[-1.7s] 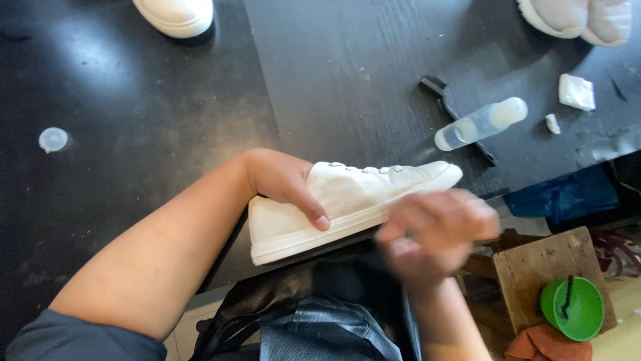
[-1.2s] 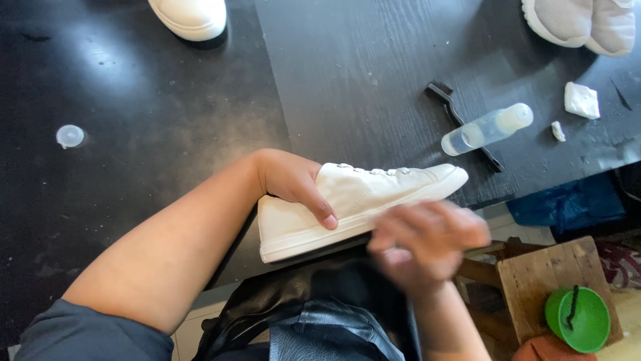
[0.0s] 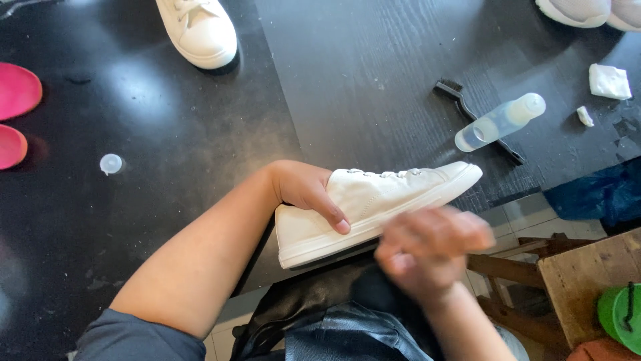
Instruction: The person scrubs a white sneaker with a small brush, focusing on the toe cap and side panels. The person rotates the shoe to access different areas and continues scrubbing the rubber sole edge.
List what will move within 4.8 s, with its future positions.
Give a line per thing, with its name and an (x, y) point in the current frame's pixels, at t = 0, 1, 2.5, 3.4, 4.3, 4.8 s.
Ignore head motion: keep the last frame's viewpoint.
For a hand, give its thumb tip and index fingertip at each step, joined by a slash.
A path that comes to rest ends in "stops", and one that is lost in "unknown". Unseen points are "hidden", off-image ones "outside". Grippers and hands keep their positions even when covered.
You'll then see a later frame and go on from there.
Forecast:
small white sponge piece: hidden hidden hidden hidden (468, 184) (440, 210)
left hand: (344, 231)/(367, 226) (343, 228)/(365, 223) (354, 232)/(367, 218) (352, 233)/(364, 219) (359, 245)/(368, 234) (361, 248)/(370, 239)
right hand: (396, 231)/(394, 223) (420, 215)/(410, 215) (360, 245)/(361, 238) (414, 217)/(408, 213) (470, 185)/(464, 189) (459, 203)/(454, 210)

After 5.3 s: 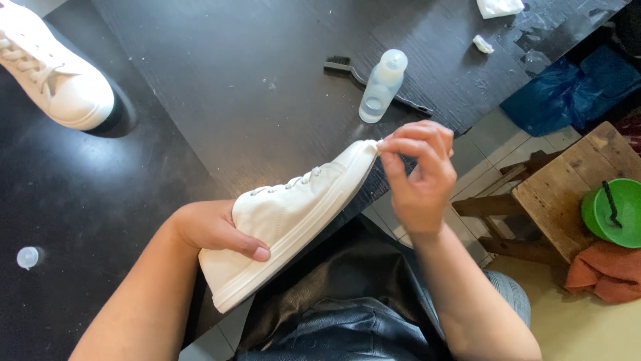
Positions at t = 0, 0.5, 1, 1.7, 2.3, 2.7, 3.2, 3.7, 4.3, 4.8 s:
small white sponge piece: (375, 146) (341, 186) (368, 153) (369, 153) (370, 153) (341, 187) (305, 227) (365, 161) hidden hidden
right hand: (381, 150)/(379, 154) (349, 178)/(352, 183) (369, 155)/(365, 163) (365, 161)/(359, 167) (381, 154)/(374, 158) (352, 188)/(347, 192) (323, 227)/(319, 230) (373, 165)/(366, 172) (351, 188)/(351, 190) (353, 213)/(343, 207)

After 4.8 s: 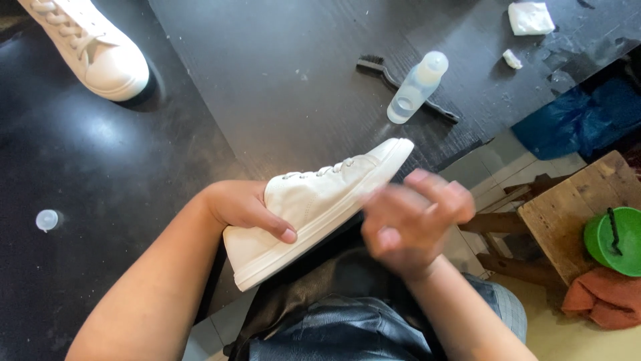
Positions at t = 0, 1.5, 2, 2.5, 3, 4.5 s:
left hand: (304, 239)/(317, 224) (294, 231)/(321, 224) (293, 230)/(321, 223) (306, 234)/(318, 222) (294, 233)/(321, 226) (308, 231)/(321, 220)
right hand: (380, 204)/(369, 197) (299, 267)/(283, 258) (302, 258)/(287, 256) (289, 274)/(285, 268) (283, 276)/(272, 267) (281, 270)/(268, 263)

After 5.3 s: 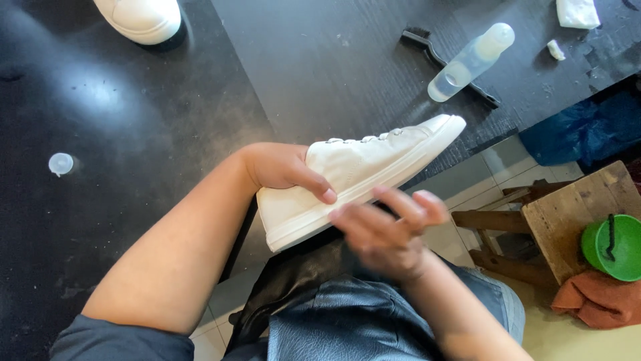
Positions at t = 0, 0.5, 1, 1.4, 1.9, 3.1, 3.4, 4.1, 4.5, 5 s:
white canvas sneaker: (357, 176) (358, 175) (357, 177) (357, 178) (358, 177) (356, 172) (356, 171) (358, 176) (362, 185) (369, 193)
small white sponge piece: (365, 182) (412, 152) (352, 193) hidden hidden (453, 110) (436, 123) (457, 112) hidden hidden
left hand: (345, 204)/(353, 193) (333, 196)/(355, 190) (345, 204)/(354, 193) (341, 204)/(349, 193) (344, 206)/(350, 195) (346, 205)/(350, 196) (349, 200)/(352, 192) (350, 206)/(353, 197) (352, 213)/(358, 207) (351, 219)/(358, 212)
right hand: (361, 235)/(344, 211) (419, 173)/(412, 158) (381, 200)/(368, 196) (409, 189)/(393, 177) (424, 153)/(418, 152) (461, 113)/(453, 117) (441, 125)/(433, 127) (466, 112)/(457, 116) (465, 138)/(454, 142) (458, 159)/(453, 162)

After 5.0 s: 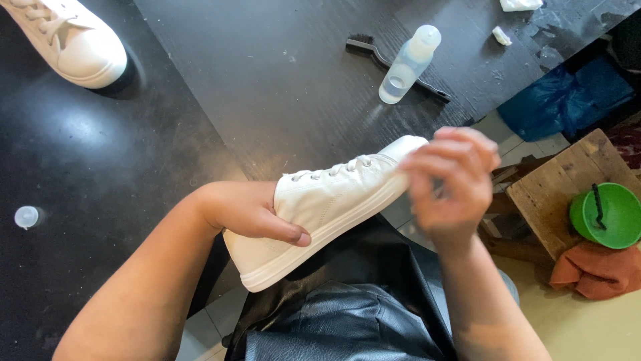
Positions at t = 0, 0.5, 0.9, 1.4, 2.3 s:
white canvas sneaker: (329, 207) (328, 208) (326, 204) (316, 194) (311, 189)
small white sponge piece: hidden hidden (374, 189) (370, 176) (361, 152)
left hand: (312, 236)/(322, 226) (315, 238)/(325, 228) (315, 237)/(325, 225) (306, 224)/(313, 215) (309, 218)/(313, 205)
right hand: (405, 165)/(402, 167) (404, 168)/(399, 170) (393, 178)/(391, 181) (401, 142)/(398, 141) (377, 149)/(372, 147)

